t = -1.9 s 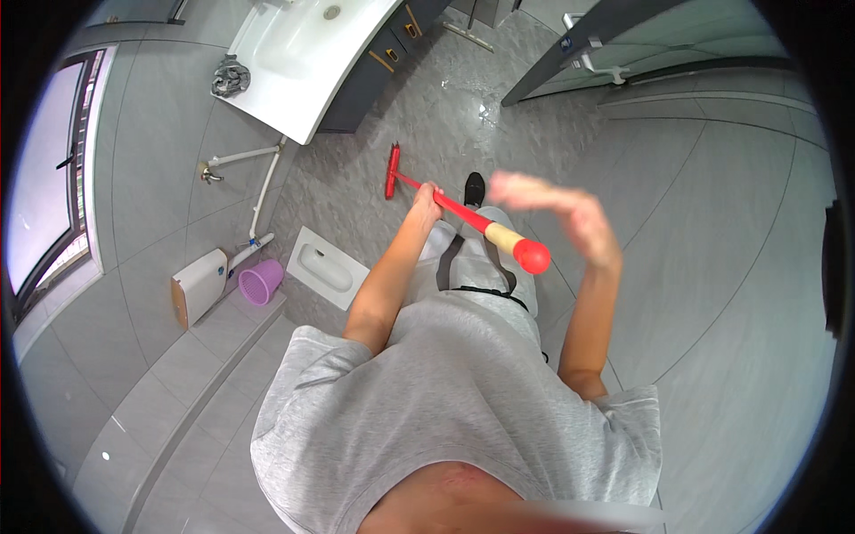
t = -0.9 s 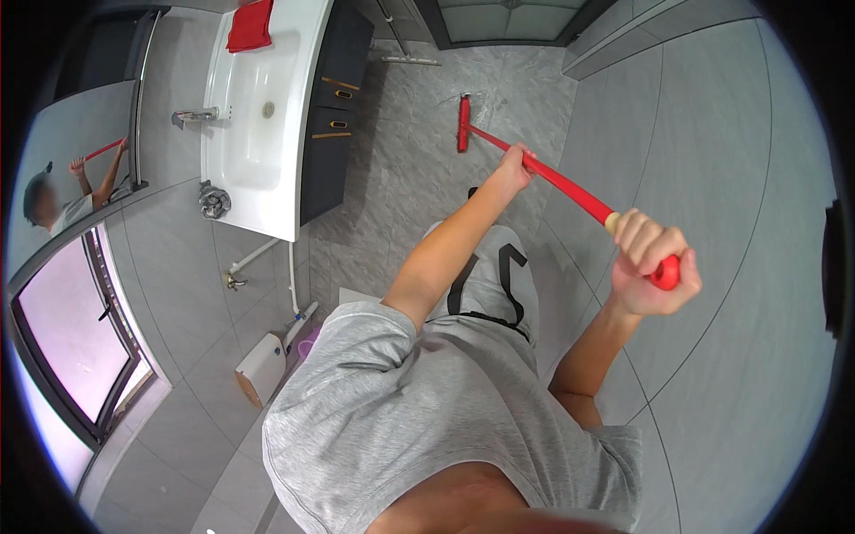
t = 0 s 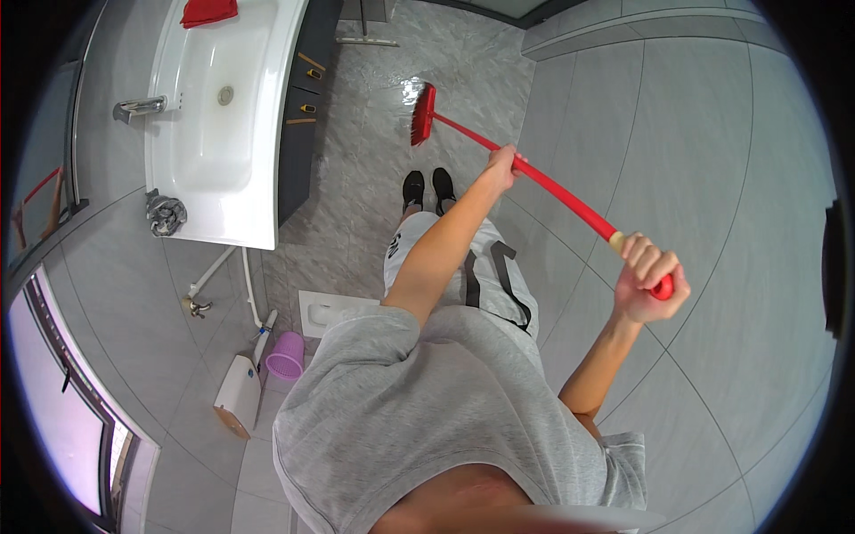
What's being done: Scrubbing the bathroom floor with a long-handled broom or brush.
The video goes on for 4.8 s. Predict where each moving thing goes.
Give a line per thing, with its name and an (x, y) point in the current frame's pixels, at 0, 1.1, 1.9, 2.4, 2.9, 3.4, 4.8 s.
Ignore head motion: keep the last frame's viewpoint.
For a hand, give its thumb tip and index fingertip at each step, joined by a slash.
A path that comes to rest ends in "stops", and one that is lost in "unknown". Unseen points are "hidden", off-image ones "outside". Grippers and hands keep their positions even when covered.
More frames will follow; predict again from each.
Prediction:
red long-handled broom: (518, 164) (567, 256) (573, 292) (527, 233) (539, 302) (531, 210) (441, 442)
left hand: (513, 147)/(514, 150) (546, 219)/(544, 221) (561, 281)/(559, 284) (519, 222)/(514, 230) (527, 316)/(519, 322) (518, 187)/(510, 195) (430, 412)/(432, 410)
right hand: (678, 269)/(653, 285) (614, 378)/(598, 377) (613, 394)/(599, 393) (596, 341)/(577, 342) (565, 434)/(549, 433) (568, 312)/(547, 311) (432, 489)/(425, 482)

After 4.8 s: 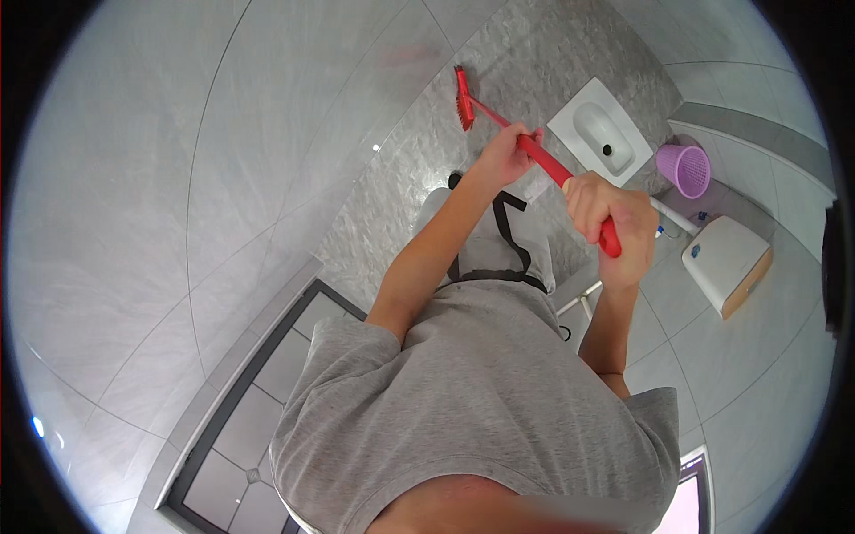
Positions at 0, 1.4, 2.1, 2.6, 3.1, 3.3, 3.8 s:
red long-handled broom: (526, 143) (360, 250) (560, 164) (642, 164) (642, 133) (643, 134) (616, 197)
left hand: (530, 132)/(527, 129) (378, 223)/(385, 222) (541, 141)/(544, 145) (604, 122)/(599, 123) (604, 129)/(601, 126) (603, 131)/(599, 128) (581, 161)/(580, 156)
right hand: (613, 208)/(597, 231) (380, 244)/(392, 262) (658, 277)/(640, 286) (687, 309)/(677, 311) (704, 223)/(681, 223) (707, 221)/(684, 216) (621, 367)/(607, 345)

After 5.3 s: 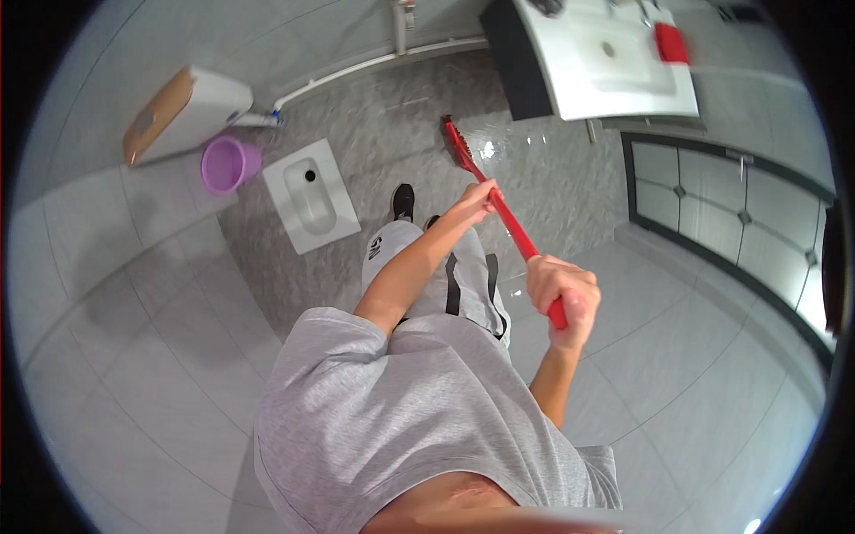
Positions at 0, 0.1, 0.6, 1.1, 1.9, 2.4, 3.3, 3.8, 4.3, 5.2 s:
red long-handled broom: (498, 202) (479, 193) (395, 163) (354, 167) (450, 155) (505, 198) (502, 343) (539, 235) (549, 216) (528, 228)
left hand: (497, 187)/(495, 193) (485, 178)/(484, 184) (426, 148)/(426, 155) (393, 149)/(395, 155) (436, 143)/(440, 149) (471, 169)/(475, 173) (467, 274)/(473, 272) (501, 177)/(503, 175) (496, 197)/(496, 198) (482, 172)/(485, 173)
right hand: (572, 293)/(551, 308) (557, 288)/(542, 306) (335, 286)/(348, 283) (312, 322)/(319, 309) (573, 235)/(576, 223) (663, 274)/(659, 256) (588, 439)/(600, 412) (607, 332)/(612, 322) (659, 246)/(662, 239) (604, 327)/(601, 324)

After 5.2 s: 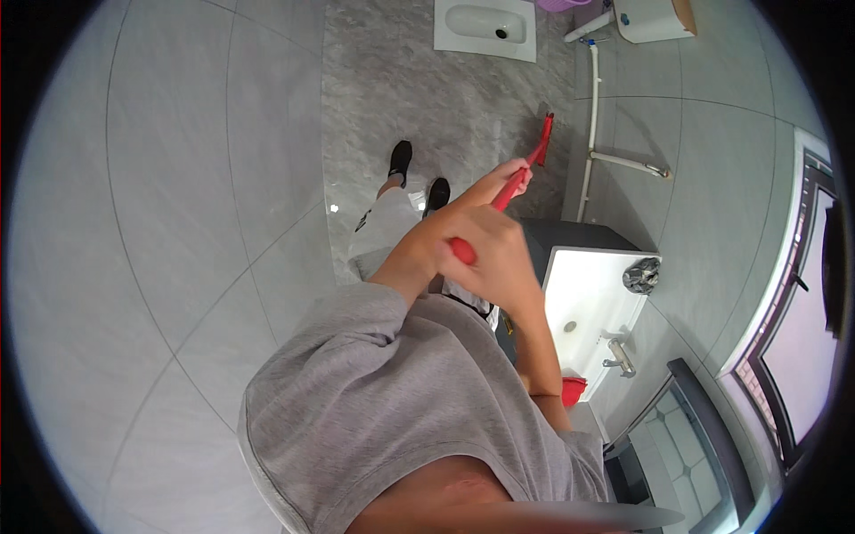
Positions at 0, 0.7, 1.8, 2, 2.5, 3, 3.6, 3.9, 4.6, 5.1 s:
red long-handled broom: (516, 180) (403, 93) (389, 144) (384, 157) (471, 248) (480, 324) (470, 301) (456, 320) (449, 312) (419, 313)
left hand: (528, 165)/(526, 167) (410, 99)/(413, 102) (399, 120)/(404, 120) (397, 132)/(404, 133) (478, 222)/(476, 222) (480, 303)/(478, 301) (477, 270)/(474, 272) (462, 303)/(461, 301) (462, 304)/(458, 306) (421, 330)/(416, 330)
right hand: (447, 245)/(456, 239) (443, 131)/(455, 140) (648, 170)/(653, 173) (652, 170)/(663, 172) (532, 381)/(519, 335) (465, 416)/(463, 401) (448, 372)/(449, 359) (433, 396)/(429, 384) (422, 401)/(414, 386) (392, 404)/(389, 396)

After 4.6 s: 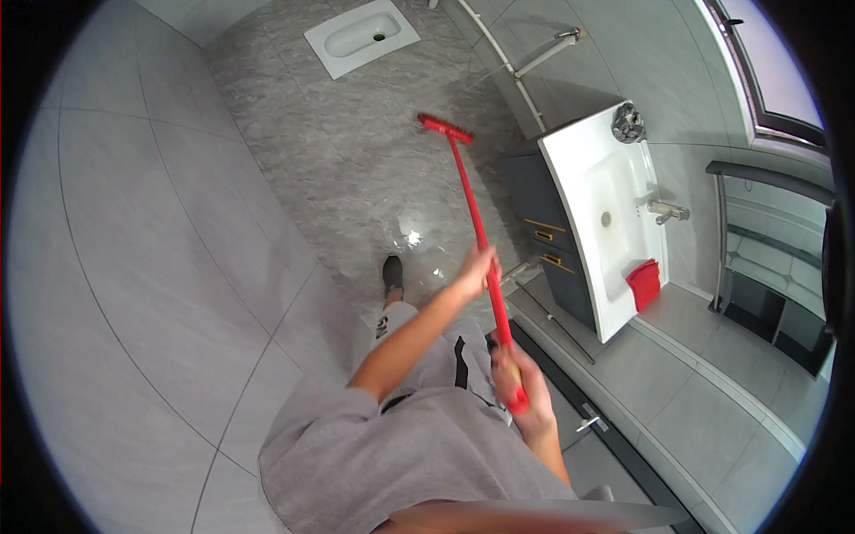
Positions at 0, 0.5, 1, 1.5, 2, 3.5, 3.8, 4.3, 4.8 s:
red long-handled broom: (485, 250) (461, 285) (474, 269) (464, 267) (464, 257) (412, 157) (387, 145) (405, 62) (476, 149)
left hand: (494, 246)/(493, 251) (474, 307)/(470, 310) (485, 285)/(481, 281) (482, 291)/(478, 281) (465, 255)/(463, 254) (428, 165)/(423, 162) (401, 150)/(395, 147) (404, 84)/(402, 82) (451, 162)/(450, 160)
right hand: (518, 346)/(499, 338) (491, 386)/(482, 381) (500, 368)/(493, 359) (526, 398)/(531, 382) (538, 385)/(542, 366) (584, 44)/(574, 54) (547, 38)/(542, 51) (443, 86)/(420, 88) (555, 242)/(515, 215)

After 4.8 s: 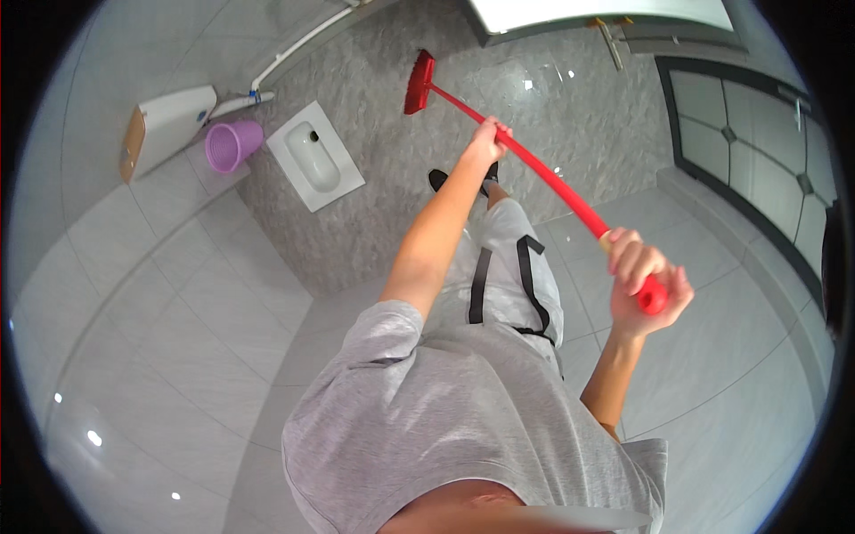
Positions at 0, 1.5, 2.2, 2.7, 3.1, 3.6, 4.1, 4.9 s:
red long-handled broom: (512, 144) (373, 97) (549, 219) (569, 263) (630, 293) (609, 275) (645, 294) (491, 321)
left hand: (497, 118)/(496, 122) (385, 85)/(382, 88) (526, 176)/(523, 176) (542, 208)/(539, 209) (605, 229)/(603, 229) (570, 244)/(566, 238) (607, 254)/(602, 252) (461, 277)/(458, 271)
right hand: (685, 271)/(640, 291) (483, 179)/(444, 201) (605, 411)/(575, 405) (591, 412)/(574, 405) (614, 446)/(602, 432) (619, 420)/(614, 404) (632, 454)/(636, 431) (445, 466)/(451, 441)

